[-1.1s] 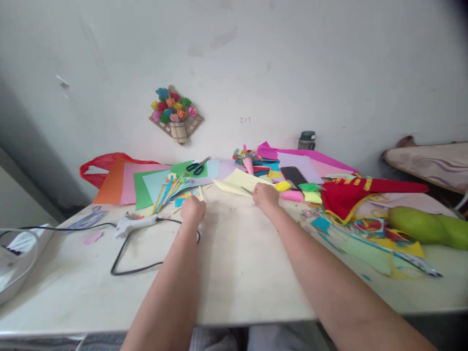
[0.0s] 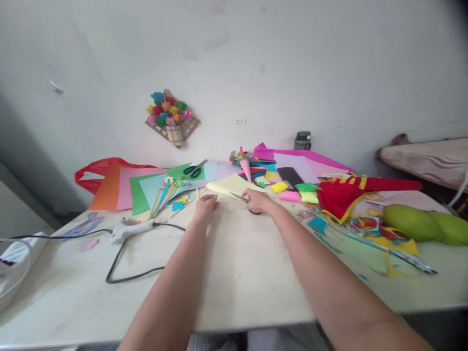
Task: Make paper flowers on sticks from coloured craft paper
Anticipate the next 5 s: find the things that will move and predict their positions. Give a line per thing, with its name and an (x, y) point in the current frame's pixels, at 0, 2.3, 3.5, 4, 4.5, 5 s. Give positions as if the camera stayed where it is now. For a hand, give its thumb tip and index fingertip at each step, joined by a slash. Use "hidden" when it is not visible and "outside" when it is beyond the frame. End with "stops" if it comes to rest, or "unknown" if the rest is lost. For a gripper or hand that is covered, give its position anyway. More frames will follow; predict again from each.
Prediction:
black-handled scissors: (247, 202) (247, 214) stops
left hand: (218, 196)/(217, 197) (228, 185)/(231, 190) (224, 182)/(229, 191) (222, 183)/(227, 190) (217, 185)/(221, 188) (217, 185)/(222, 188)
right hand: (251, 208)/(243, 198) (269, 167)/(270, 171) (249, 187)/(248, 190) (245, 193)/(243, 194) (251, 184)/(247, 181) (248, 185)/(243, 184)

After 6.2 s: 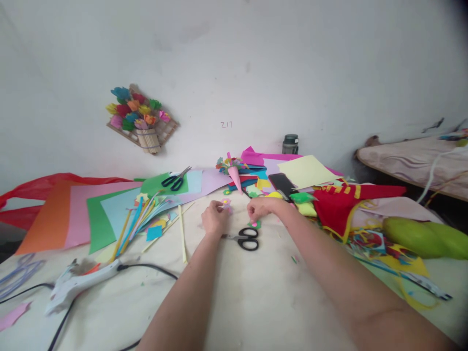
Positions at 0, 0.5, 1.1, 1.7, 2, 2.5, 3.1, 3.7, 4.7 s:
green paper flower: (255, 224) (248, 204) (227, 183) (214, 197) (216, 203) (210, 204) (215, 216) stops
lilac-pink paper flower: (227, 209) (224, 215) stops
left hand: (227, 209)/(223, 206) (223, 215)/(220, 215) (213, 197)/(209, 197) (218, 198)/(210, 206) (219, 203)/(211, 210) (206, 207)/(207, 208) (210, 199)/(204, 207) (207, 192)/(200, 207) (218, 203)/(211, 202)
right hand: (255, 224)/(252, 221) (248, 200)/(250, 201) (228, 181)/(232, 183) (220, 199)/(218, 197) (250, 187)/(247, 186) (254, 198)/(253, 197) (257, 188)/(254, 188) (258, 196)/(255, 199) (235, 195)/(235, 197)

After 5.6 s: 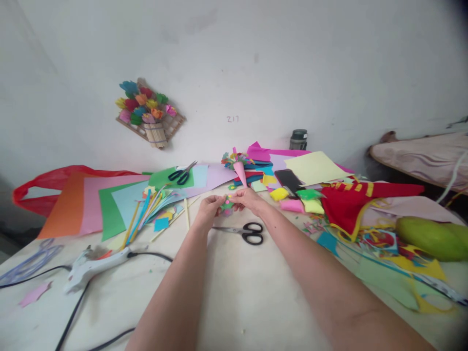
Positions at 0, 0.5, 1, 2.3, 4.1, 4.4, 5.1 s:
pale yellow paper stick: (188, 214) (188, 214) (188, 214) (192, 242) (84, 297) (57, 310) (130, 261)
white hot glue gun: (93, 267) (93, 267) (93, 267) (93, 267) hidden hidden (200, 186)
left hand: (228, 195)/(222, 203) (227, 195)/(224, 204) (214, 187)/(208, 200) (199, 223)/(194, 224) (97, 232)/(104, 234) (66, 238)/(80, 237) (138, 204)/(144, 198)
right hand: (229, 200)/(230, 202) (227, 200)/(229, 203) (235, 199)/(239, 204) (215, 213)/(216, 220) (120, 265)/(107, 257) unknown

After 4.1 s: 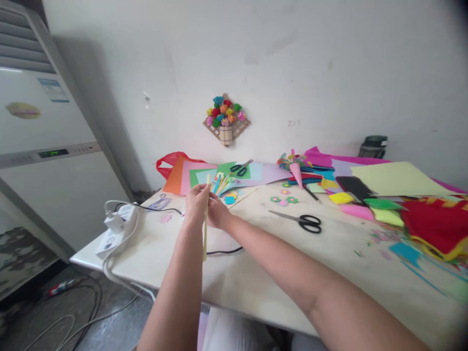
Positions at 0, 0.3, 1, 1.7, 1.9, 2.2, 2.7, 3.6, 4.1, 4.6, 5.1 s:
pale yellow paper stick: (206, 216) (197, 217) (231, 204) (274, 204) (276, 204) (277, 203) (278, 202) (266, 197) (261, 197) stops
white hot glue gun: hidden hidden (266, 173) (295, 181) (293, 183) (293, 184) (294, 185) (302, 182) (300, 186) stops
left hand: (214, 184)/(212, 188) (202, 182)/(203, 186) (238, 171)/(238, 170) (284, 202)/(279, 205) (286, 202)/(280, 206) (284, 202)/(279, 204) (285, 200)/(279, 204) (272, 196)/(268, 195) (266, 195)/(261, 197) stops

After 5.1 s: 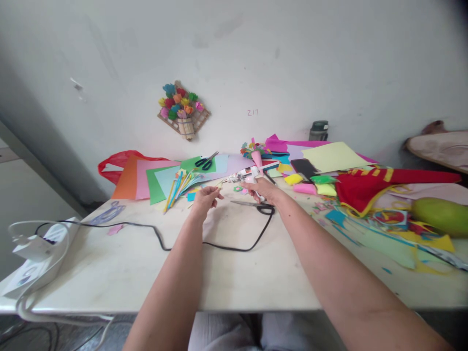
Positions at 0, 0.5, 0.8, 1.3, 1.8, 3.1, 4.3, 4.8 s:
pale yellow paper stick: (219, 189) (219, 189) (219, 188) (219, 188) (215, 186) (224, 188) (228, 189) (231, 191)
white hot glue gun: (248, 175) (247, 177) (248, 176) (249, 176) (251, 174) (231, 207) stops
left hand: (223, 188)/(220, 191) (222, 189)/(219, 192) (222, 189)/(219, 192) (222, 189)/(219, 192) (218, 187)/(216, 189) (228, 189)/(228, 190) (232, 185)/(233, 193) (234, 186)/(234, 192)
right hand: (240, 185)/(249, 189) (239, 187)/(249, 191) (240, 184)/(249, 189) (238, 187)/(248, 191) (242, 181)/(249, 187) (252, 183)/(250, 181) (248, 181)/(248, 180) (247, 184)/(246, 184)

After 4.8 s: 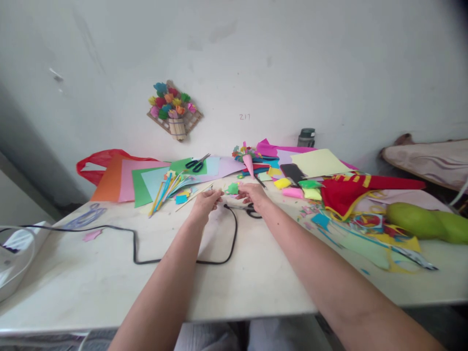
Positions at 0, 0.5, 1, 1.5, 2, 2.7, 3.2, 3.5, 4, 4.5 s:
green paper flower: (233, 189) (231, 190) (229, 184) (227, 191) (233, 202) (231, 188) stops
left hand: (224, 189)/(224, 196) (228, 192)/(224, 199) (227, 185)/(223, 194) (226, 189)/(221, 197) (232, 197)/(225, 203) (228, 192)/(223, 199) stops
right hand: (238, 188)/(236, 187) (237, 188)/(236, 189) (232, 188)/(233, 185) (230, 188)/(229, 189) (233, 196)/(236, 198) (234, 186)/(233, 187) stops

